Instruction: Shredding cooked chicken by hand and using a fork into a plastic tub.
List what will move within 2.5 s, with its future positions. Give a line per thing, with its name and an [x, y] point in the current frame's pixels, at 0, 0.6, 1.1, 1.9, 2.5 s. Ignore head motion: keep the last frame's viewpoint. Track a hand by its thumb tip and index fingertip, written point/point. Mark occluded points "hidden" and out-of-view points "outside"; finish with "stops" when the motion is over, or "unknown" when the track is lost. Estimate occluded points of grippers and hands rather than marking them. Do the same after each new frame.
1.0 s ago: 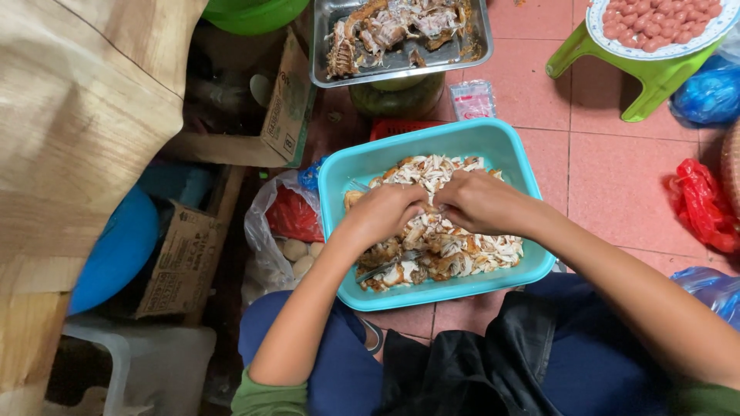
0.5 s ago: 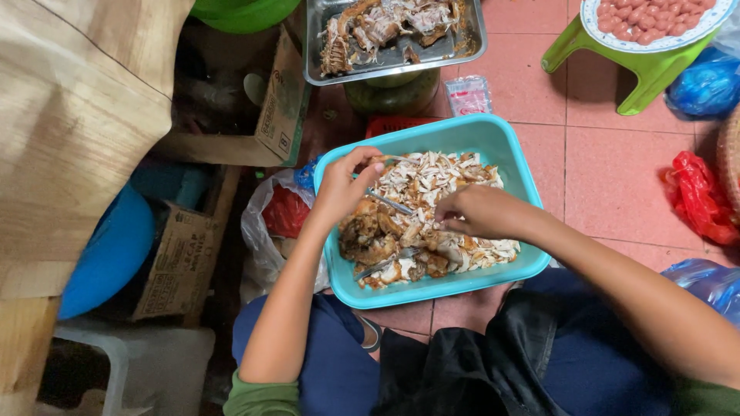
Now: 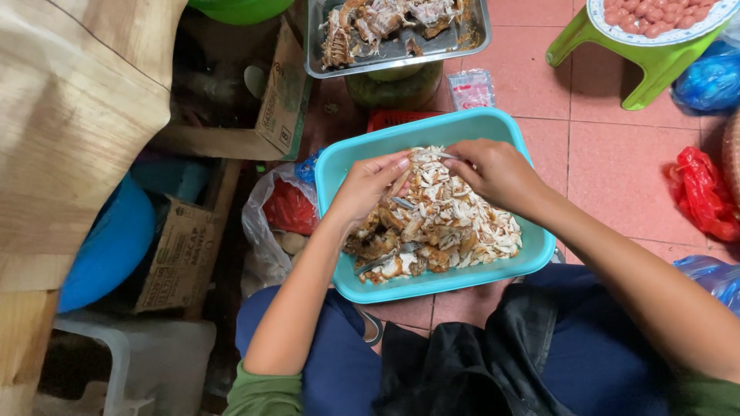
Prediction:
thin chicken bone with meat scraps: [436, 156] [439, 141] [448, 155] [415, 193] [413, 204]
left hand: [403, 164]/[409, 153] [429, 176]/[420, 159] [429, 183]/[426, 163] [413, 167]/[409, 158] [416, 185]/[414, 183]
right hand: [451, 166]/[449, 155] [431, 172]/[431, 156] [436, 182]/[436, 169] [437, 171]/[434, 153] [426, 188]/[429, 184]

